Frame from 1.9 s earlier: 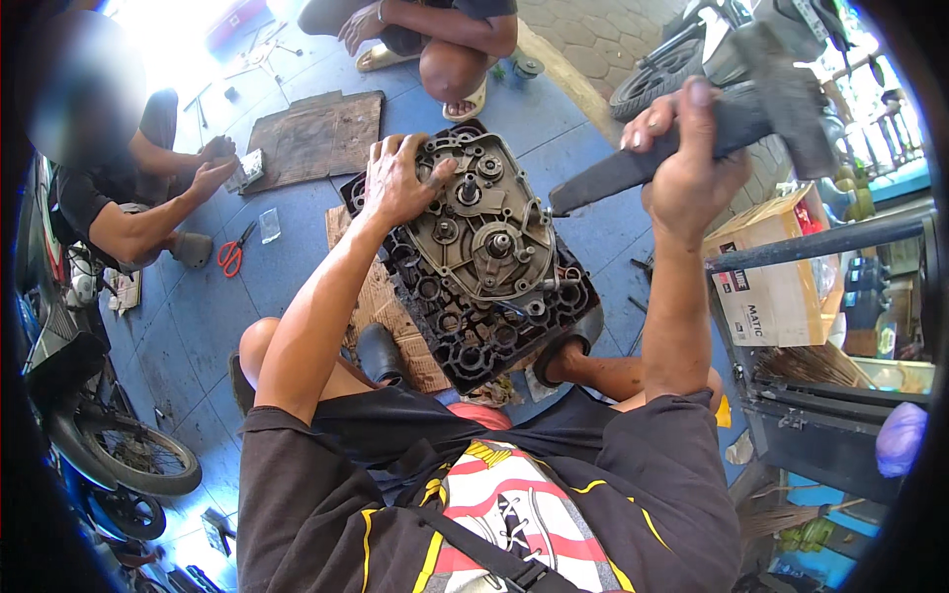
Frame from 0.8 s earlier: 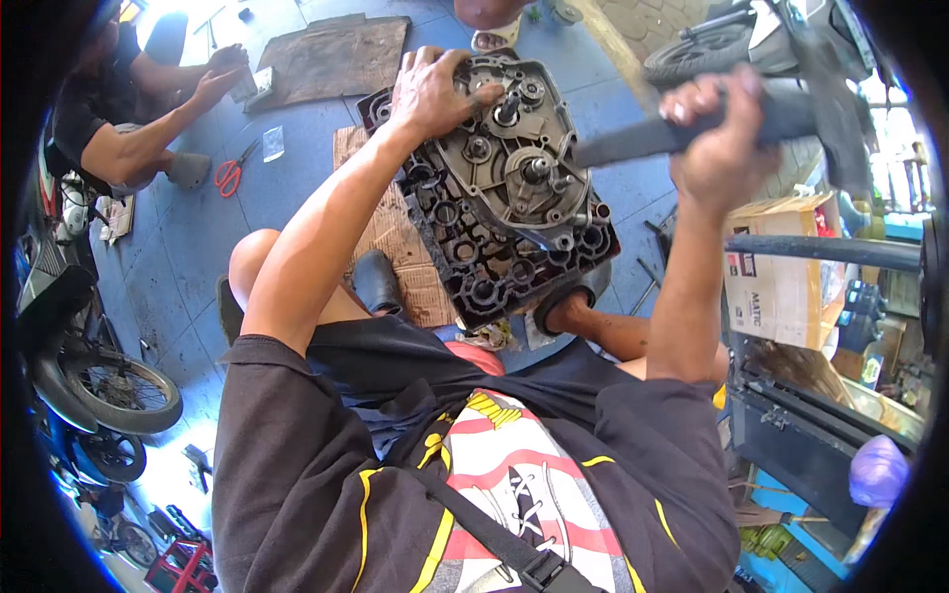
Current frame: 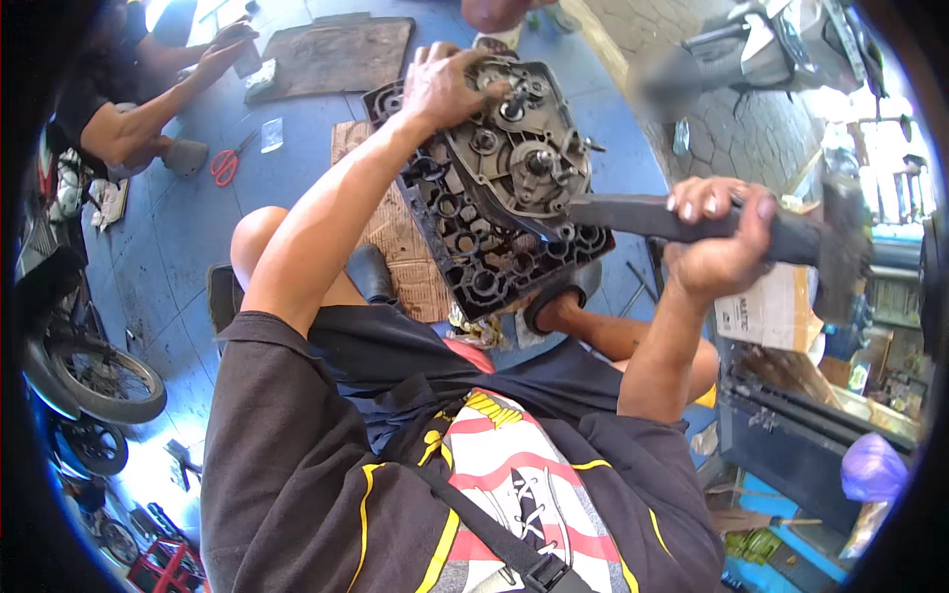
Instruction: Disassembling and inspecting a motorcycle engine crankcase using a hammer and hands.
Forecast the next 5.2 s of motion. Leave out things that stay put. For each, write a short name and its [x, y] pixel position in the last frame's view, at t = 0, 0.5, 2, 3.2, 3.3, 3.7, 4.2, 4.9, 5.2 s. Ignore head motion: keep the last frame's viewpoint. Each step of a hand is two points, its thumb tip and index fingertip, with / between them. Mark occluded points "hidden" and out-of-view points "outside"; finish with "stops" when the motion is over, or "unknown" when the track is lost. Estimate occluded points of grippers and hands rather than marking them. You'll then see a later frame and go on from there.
black-handled hammer: [741, 227] [694, 135] [668, 63] [754, 224] [742, 211] [844, 314] hidden hidden hidden
metal engine crankcase: [516, 145] [522, 141] [523, 149] [531, 143] [523, 139] [512, 136] [467, 114] [517, 141] [519, 140]
left hand: [509, 88]/[484, 48] [517, 86]/[491, 45] [518, 89]/[491, 50] [510, 85]/[484, 43] [507, 86]/[480, 44] [460, 43]/[422, 51] [433, 36]/[405, 62] [493, 91]/[503, 75] [507, 94]/[506, 57]
right hand: [775, 199]/[746, 195] [681, 97]/[654, 113] [656, 10]/[645, 28] [775, 190]/[753, 185] [723, 174]/[712, 175] [832, 283]/[812, 299] [551, 380]/[559, 387] [672, 360]/[671, 361] [716, 246]/[712, 244]

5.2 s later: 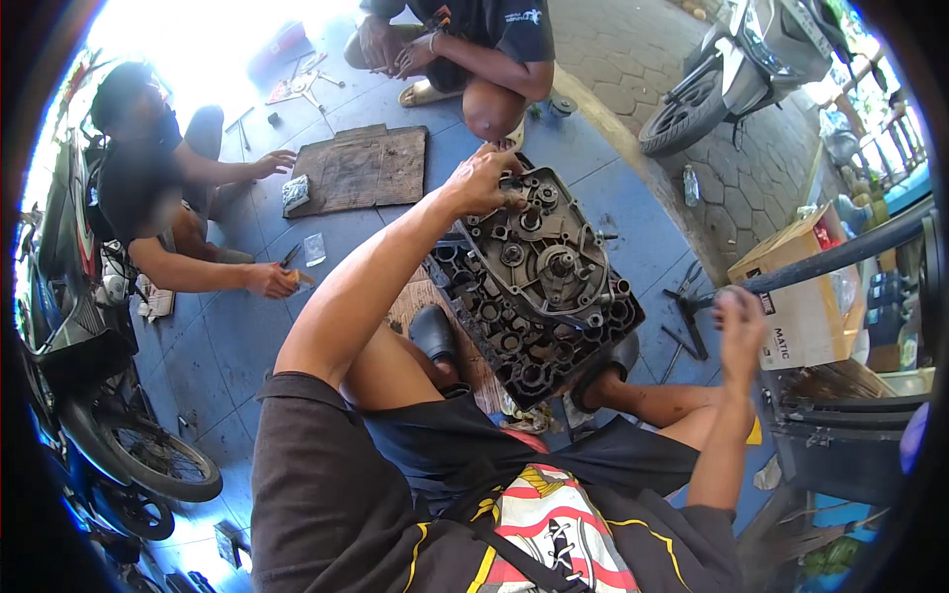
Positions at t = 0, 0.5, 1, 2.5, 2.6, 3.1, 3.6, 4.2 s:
metal engine crankcase: [540, 245] [527, 244] [526, 247] [541, 241] [541, 247] [550, 243] [548, 251] [554, 263]
left hand: [521, 205]/[515, 169] [471, 168]/[473, 204] [466, 167]/[482, 199] [452, 207]/[468, 206] [452, 214]/[464, 214] [484, 202]/[506, 235] [466, 200]/[479, 226] [464, 196]/[498, 209]
right hand: [731, 299]/[728, 297] [627, 274]/[601, 278] [609, 284]/[590, 284] [622, 279]/[652, 246] [622, 284]/[647, 250] [645, 240]/[620, 247] [645, 255]/[628, 255] [641, 280]/[650, 258]

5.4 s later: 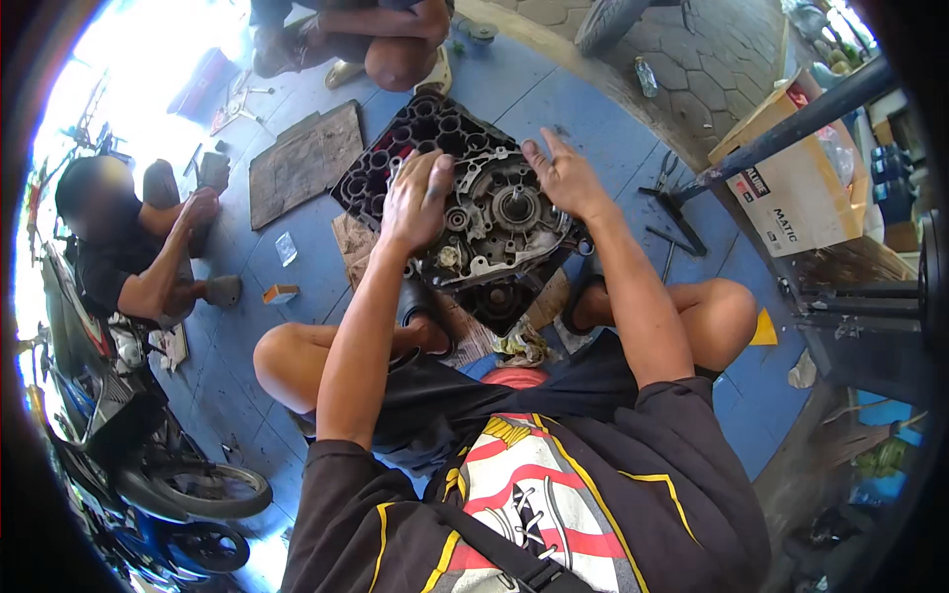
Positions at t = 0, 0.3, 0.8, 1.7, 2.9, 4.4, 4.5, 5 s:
black-handled hammer: hidden hidden [579, 357] [869, 259] [657, 87] [534, 198] [533, 200] [538, 179]
metal engine crankcase: [486, 215] [483, 216] [445, 187] [492, 208] [487, 212] [477, 211] stops
left hand: [442, 159]/[431, 144] [436, 174]/[424, 158] [407, 171]/[399, 154] [496, 268]/[434, 164] [497, 248]/[423, 167] [491, 291]/[404, 225] [495, 286]/[408, 223] [504, 276]/[408, 217]
right hand: [524, 148]/[547, 132] [593, 251]/[616, 210] [589, 372]/[594, 372] unknown

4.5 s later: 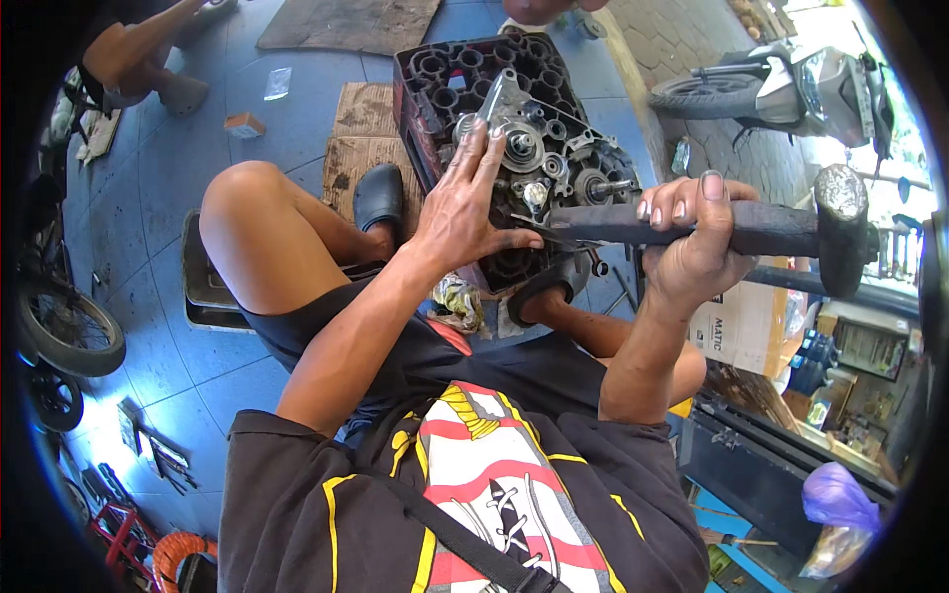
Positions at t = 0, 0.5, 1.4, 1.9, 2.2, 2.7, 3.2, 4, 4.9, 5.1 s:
black-handled hammer: [727, 227] [759, 225] [783, 264] [756, 247] [787, 322] [620, 403] hidden hidden hidden hidden
left hand: [537, 247]/[495, 133] [544, 242]/[500, 128] [541, 233]/[497, 120] [546, 235]/[508, 119] [550, 211]/[491, 91] [343, 201]/[331, 165] [583, 274]/[570, 251] [564, 309]/[556, 288] [270, 267]/[263, 262] [258, 250]/[254, 242]
right hand: [713, 177]/[714, 188] [749, 178]/[747, 188] [771, 214]/[758, 230] [730, 205]/[723, 224] [831, 290]/[808, 291] [632, 377]/[632, 385] [603, 379]/[603, 381] [597, 260]/[604, 256] [731, 246]/[738, 247] [730, 241]/[736, 242]

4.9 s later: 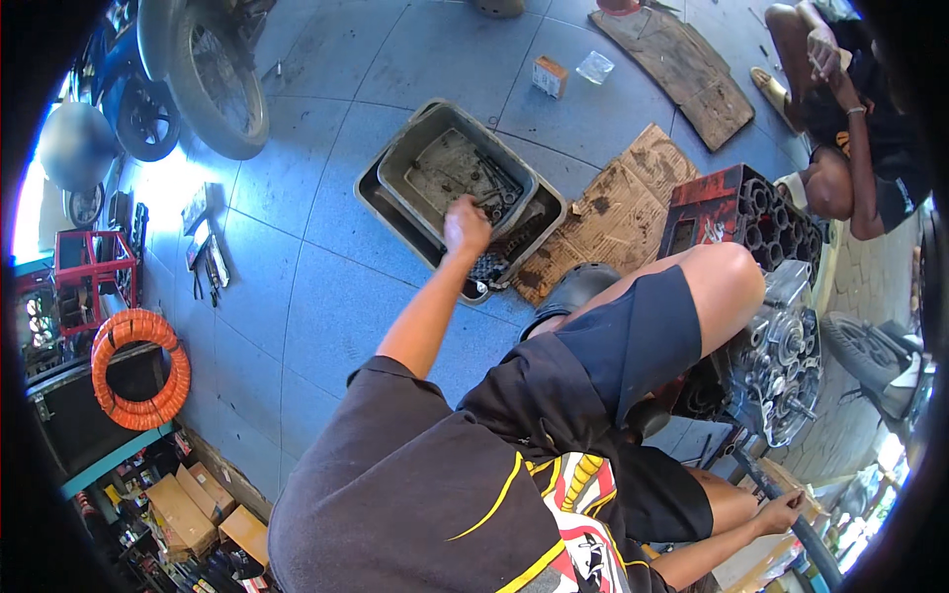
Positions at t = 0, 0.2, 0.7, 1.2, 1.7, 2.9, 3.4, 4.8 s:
long steel bolt: hidden hidden hidden hidden [533, 163] [763, 296] [756, 278] [745, 279]
long steel bolt: hidden hidden hidden hidden hidden [797, 417] [786, 405] [774, 405]
left hand: [480, 214]/[475, 203] [476, 188]/[477, 177] [487, 199]/[480, 188] [487, 170]/[478, 164] [549, 167]/[536, 154] [761, 309]/[763, 294] [753, 289]/[755, 276] [742, 291]/[742, 275]
right hand: [801, 488]/[802, 491] [800, 483]/[801, 485] [788, 469]/[784, 474] [784, 464]/[781, 469] [813, 469]/[819, 465] [790, 423]/[802, 425] [775, 409]/[792, 408] [772, 409]/[778, 408]

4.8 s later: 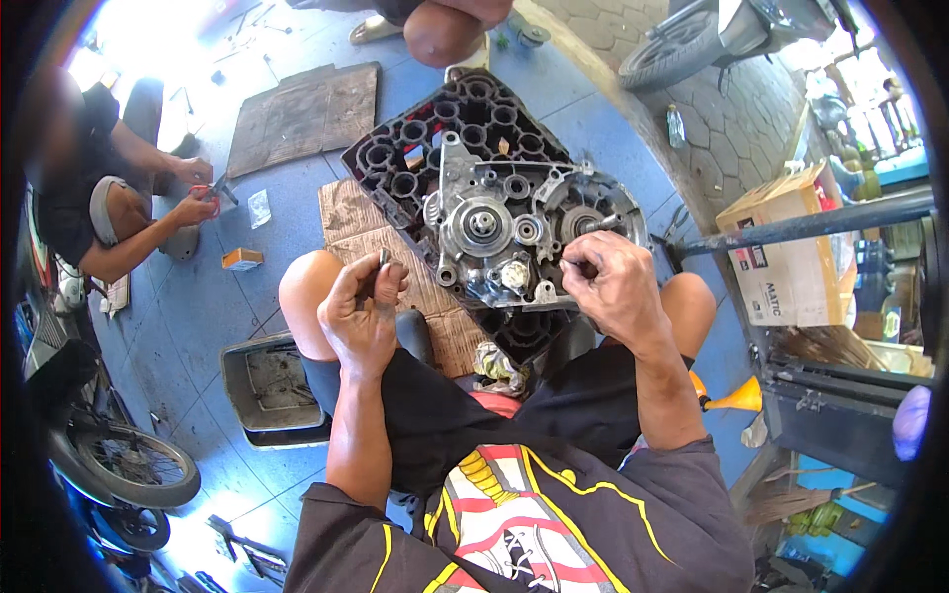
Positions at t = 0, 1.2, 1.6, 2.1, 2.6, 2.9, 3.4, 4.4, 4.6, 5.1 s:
long steel bolt: [384, 258] [397, 247] [422, 279] [497, 354] [567, 339] [622, 265] [577, 253] [561, 251] [561, 253] hidden
long steel bolt: [568, 265] [529, 154] [546, 215] [563, 291] [575, 359] hidden hidden hidden hidden hidden
left hand: [391, 269]/[383, 257] [400, 262]/[392, 251] [428, 291]/[422, 278] [486, 347]/[486, 327] [533, 359]/[532, 336] [499, 357]/[499, 339] [346, 332]/[349, 318] [275, 348]/[272, 339] [272, 352]/[270, 343] [275, 392]/[271, 393]
right hand: [571, 269]/[576, 261] [524, 165]/[521, 151] [487, 352]/[485, 340] [516, 369]/[522, 356] [589, 341]/[592, 320] [617, 277]/[624, 261] [581, 263]/[584, 245] [571, 261]/[574, 252] [569, 258]/[570, 253] [603, 233]/[605, 222]

